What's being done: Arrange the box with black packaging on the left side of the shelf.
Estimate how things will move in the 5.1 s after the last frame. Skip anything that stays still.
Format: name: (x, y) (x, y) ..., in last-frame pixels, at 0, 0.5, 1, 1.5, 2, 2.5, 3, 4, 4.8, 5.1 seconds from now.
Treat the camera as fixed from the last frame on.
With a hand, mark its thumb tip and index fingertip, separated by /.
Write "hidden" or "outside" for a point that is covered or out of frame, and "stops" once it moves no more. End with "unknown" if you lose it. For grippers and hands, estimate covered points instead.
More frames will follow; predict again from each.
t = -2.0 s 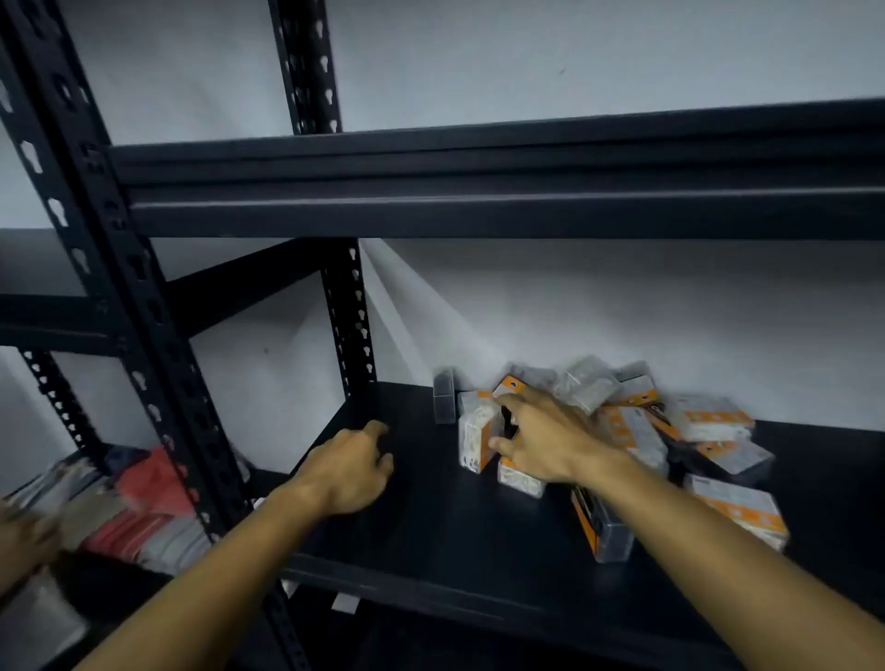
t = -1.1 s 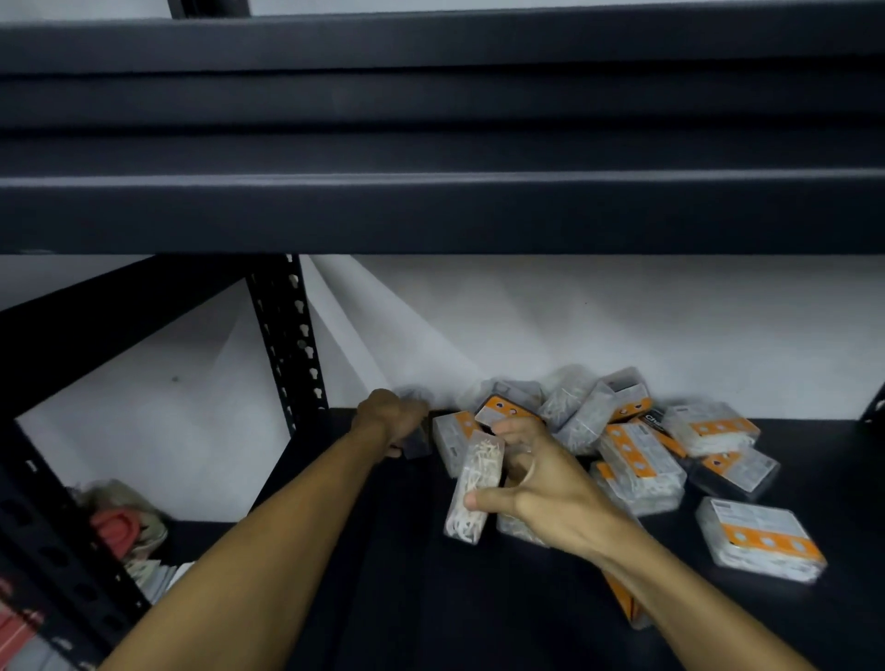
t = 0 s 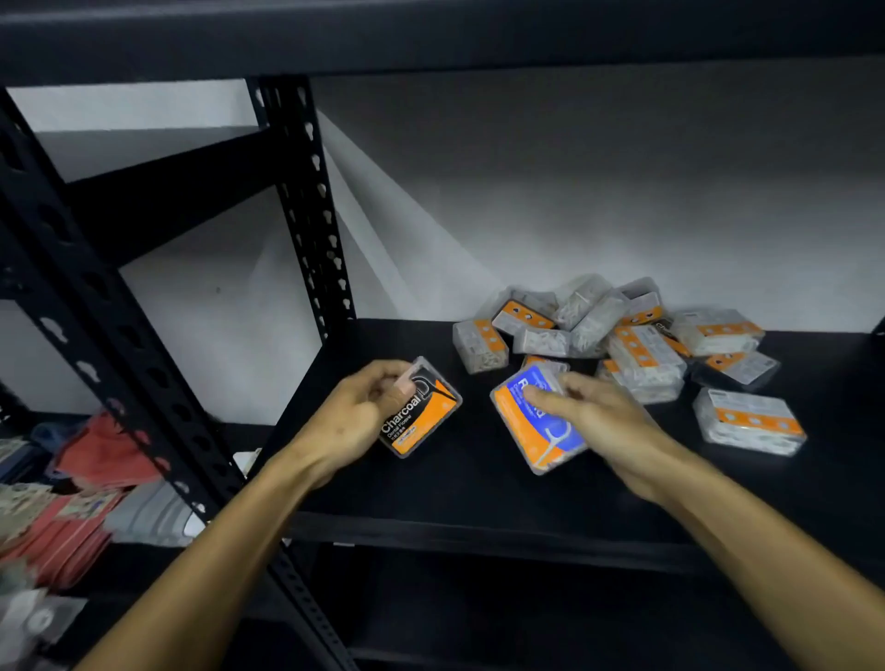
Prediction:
black Charcoal floss box: (419, 408) (421, 437) (416, 429) (395, 433) (386, 433) (396, 435) (388, 436) stops
blue Round floss box: (539, 418) (583, 462) (586, 437) (583, 449) (581, 451) (589, 449) (599, 448) stops
black Charcoal floss box: (635, 411) (635, 411) (635, 411) (635, 411) (635, 411) (635, 411) (635, 405) (658, 386) (646, 360) (628, 362)
blue Round floss box: (545, 367) (545, 367) (545, 367) (545, 367) (545, 367) (545, 367) (545, 367) (518, 376) (547, 327) (498, 312)
left hand: (412, 381)/(423, 374) (416, 430)/(435, 406) (402, 426)/(419, 386) (371, 432)/(395, 394) (359, 433)/(381, 390) (397, 415)/(404, 347) (544, 371)/(502, 361) (521, 363)/(500, 367) (529, 321)/(531, 327) (481, 312)/(476, 309)
right hand: (524, 395)/(524, 397) (577, 461)/(563, 420) (578, 433)/(565, 378) (583, 454)/(573, 392) (589, 451)/(577, 397) (591, 455)/(582, 387) (625, 401)/(640, 366) (664, 387)/(656, 356) (655, 351)/(639, 333) (634, 353)/(630, 313)

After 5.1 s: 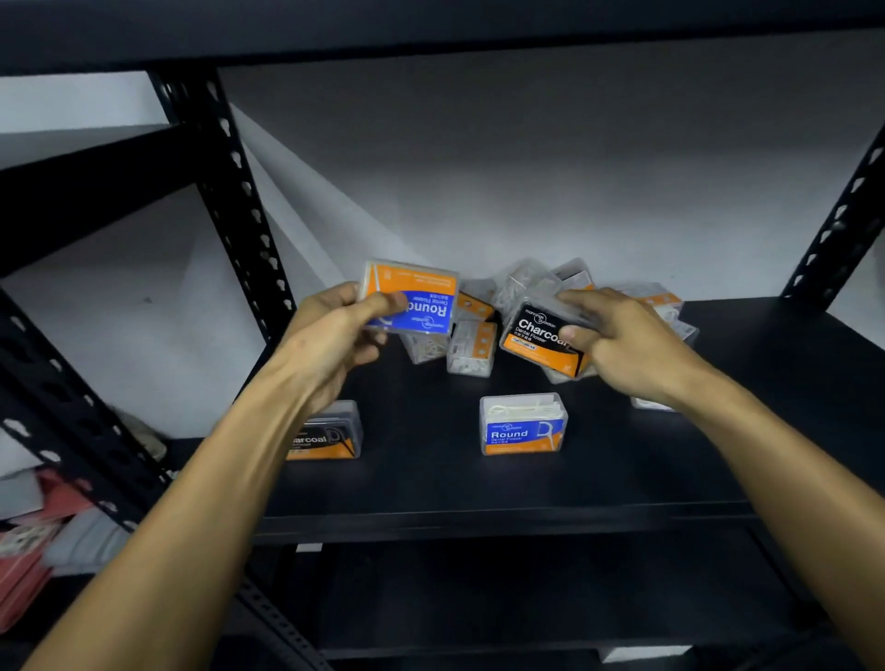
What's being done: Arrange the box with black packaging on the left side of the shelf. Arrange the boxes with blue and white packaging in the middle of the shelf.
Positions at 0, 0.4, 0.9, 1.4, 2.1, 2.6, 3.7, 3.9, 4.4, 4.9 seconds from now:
black Charcoal floss box: (546, 338) (436, 377) (406, 430) (399, 428) (380, 423) stops
blue Round floss box: (411, 297) (296, 298) (293, 331) (301, 329) (351, 310) (550, 330) (626, 418) (624, 419) (631, 416) (631, 416)
purple Smooth floss box: (650, 403) (650, 403) (650, 403) (650, 403) (650, 403) (650, 403) (650, 403) (650, 403) (650, 403) (672, 381)
left hand: (404, 300)/(401, 298) (298, 282)/(302, 278) (288, 324)/(305, 311) (297, 322)/(306, 307) (349, 320)/(354, 298) (541, 330)/(535, 298) (620, 425)/(622, 390) (618, 425)/(619, 391) (623, 361)/(598, 340) (556, 333)/(601, 279)
right hand: (555, 330)/(551, 292) (434, 384)/(419, 343) (404, 427)/(394, 388) (396, 421)/(385, 381) (438, 394)/(439, 335) (646, 381)/(621, 323) (720, 438)/(753, 415) (720, 437)/(753, 414) (696, 405)/(707, 354) (679, 404)/(653, 348)

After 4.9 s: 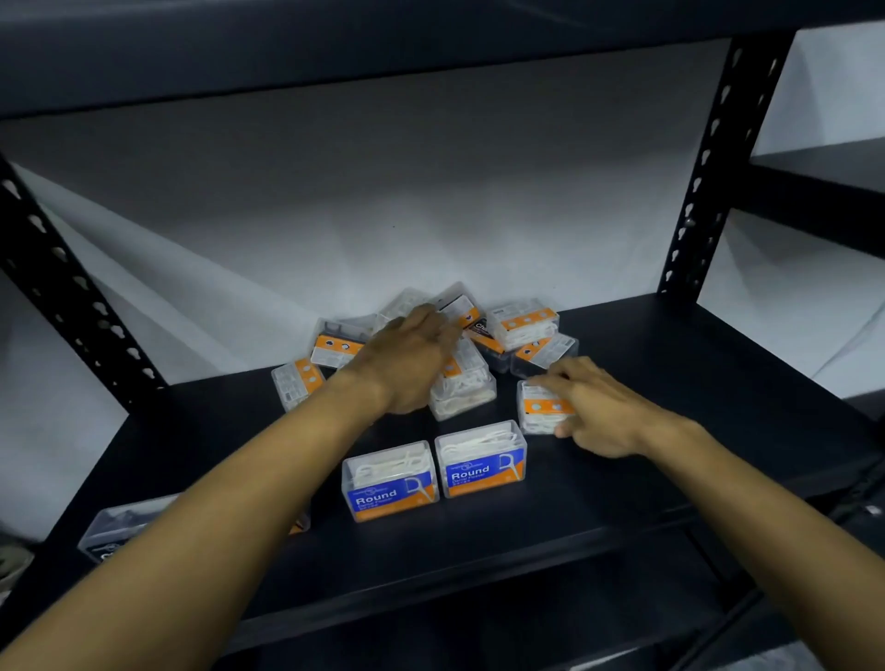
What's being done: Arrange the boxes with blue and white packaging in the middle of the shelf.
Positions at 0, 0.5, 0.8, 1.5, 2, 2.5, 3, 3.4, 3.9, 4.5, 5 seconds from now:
purple Smooth floss box: (545, 405) (593, 390) (594, 375) (597, 363) (666, 392) (668, 413) stops
purple Smooth floss box: (463, 364) (473, 368) (496, 331) (490, 323) (576, 398) (588, 432) (597, 431) (601, 429) (593, 430) stops
blue Round floss box: (463, 397) (463, 397) (463, 397) (463, 397) (463, 397) (463, 397) (463, 397) (463, 397) (463, 397) (477, 398) (467, 348)
left hand: (424, 372)/(462, 309) (448, 368)/(499, 343) (495, 351)/(493, 322) (483, 294)/(507, 319) (583, 394)/(575, 366) (599, 427)/(586, 405) (612, 428)/(597, 405) (613, 430)/(599, 401) (553, 353)/(532, 354) (503, 404)/(477, 368) (488, 378)/(470, 315)
right hand: (556, 427)/(528, 371) (590, 392)/(572, 366) (608, 356)/(582, 364) (594, 354)/(584, 356) (678, 397)/(651, 373) (674, 418)/(642, 390) (671, 416)/(638, 383) (672, 417)/(637, 383) (653, 402)/(629, 344) (551, 336)/(544, 303) (524, 350)/(500, 302)

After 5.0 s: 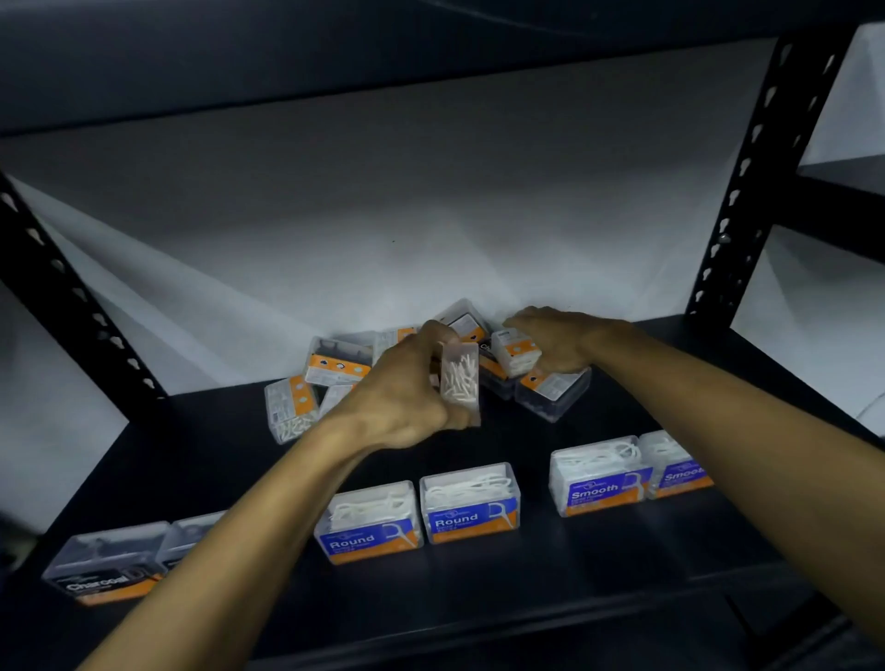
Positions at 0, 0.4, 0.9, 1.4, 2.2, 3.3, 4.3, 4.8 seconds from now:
blue Round floss box: (459, 380) (447, 365) (445, 358) (404, 398) (375, 465) stops
purple Smooth floss box: (514, 351) (516, 334) (544, 341) (515, 369) (565, 432) (567, 435) (578, 429) (578, 429)
black Charcoal floss box: (553, 390) (553, 390) (553, 390) (553, 390) (553, 390) (553, 390) (553, 390) (536, 381)
left hand: (480, 416)/(465, 343) (433, 418)/(433, 350) (438, 333)/(442, 340) (403, 395)/(403, 366) (360, 480)/(374, 452) (365, 479)/(374, 449) (407, 400)/(399, 354) (413, 406)/(399, 366)
right hand: (529, 377)/(506, 323) (526, 358)/(504, 300) (561, 307)/(530, 339) (514, 345)/(513, 351) (570, 431)/(549, 417) (574, 438)/(551, 418) (541, 388)/(555, 329) (525, 408)/(549, 378)

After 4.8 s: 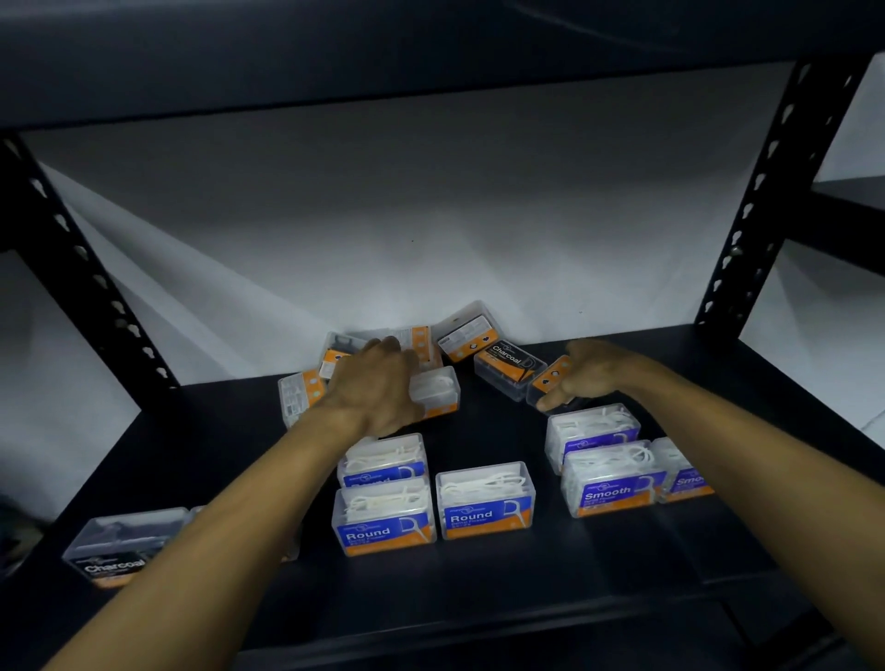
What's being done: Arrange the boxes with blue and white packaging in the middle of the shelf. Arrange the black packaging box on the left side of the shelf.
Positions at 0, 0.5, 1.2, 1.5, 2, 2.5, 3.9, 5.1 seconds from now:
purple Smooth floss box: (433, 393) (424, 357) (433, 371) (456, 376) (584, 358) (692, 389) (681, 418) hidden
black Charcoal floss box: (552, 383) (573, 337) (561, 339) (595, 342) (774, 329) outside (686, 349) (160, 497)
left hand: (428, 403)/(415, 363) (423, 360)/(410, 340) (476, 400)/(452, 357) (501, 400)/(451, 342) (561, 331)/(573, 351) (697, 380)/(681, 357) (555, 355)/(552, 350) (136, 531)/(150, 476)
right hand: (538, 409)/(562, 381) (557, 327)/(551, 306) (559, 313)/(532, 315) (600, 296)/(582, 318) (754, 320)/(725, 308) (851, 344)/(833, 335) (663, 339)/(667, 318) (235, 480)/(239, 451)

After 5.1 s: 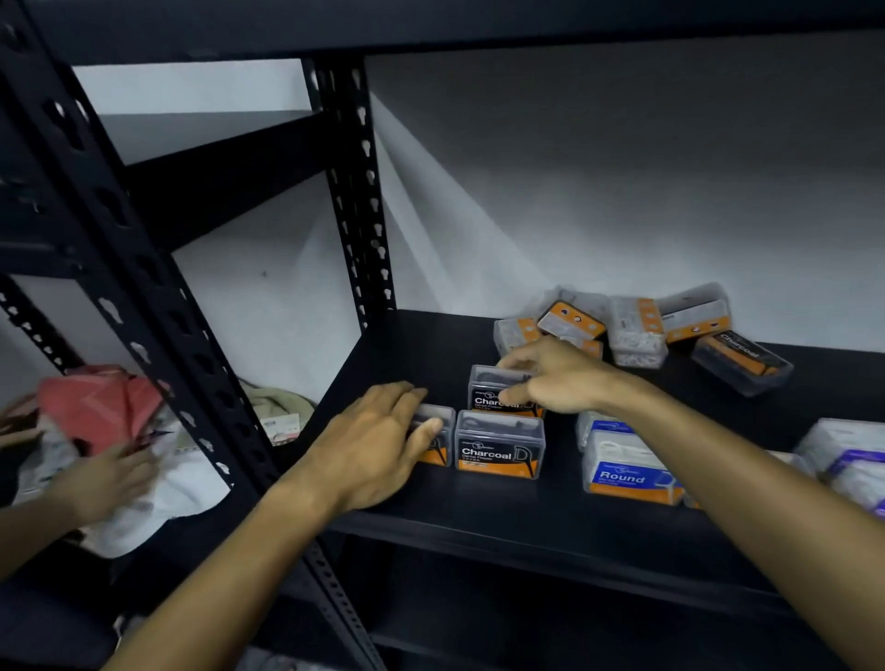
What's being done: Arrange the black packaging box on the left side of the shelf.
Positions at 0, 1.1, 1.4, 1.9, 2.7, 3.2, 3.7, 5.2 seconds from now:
black Charcoal floss box: (501, 390) (420, 386) (422, 385) (436, 383) stops
blue Round floss box: (516, 333) (516, 333) (516, 333) (516, 333) (526, 359) (493, 340) (488, 304) (736, 383)
purple Smooth floss box: (576, 365) (576, 365) (576, 365) (576, 365) (576, 365) (573, 373) (559, 343) outside
left hand: (438, 415)/(429, 374) (404, 436)/(404, 409) (403, 436)/(404, 409) (416, 386)/(412, 361) (569, 337)/(529, 339) (524, 313)/(501, 330) (476, 276)/(493, 303) (746, 371)/(750, 344)
right hand: (496, 396)/(491, 374) (417, 390)/(410, 369) (417, 394)/(411, 372) (492, 333)/(491, 325) (621, 354)/(593, 341) (600, 366)/(541, 335) (580, 362)/(540, 316) outside

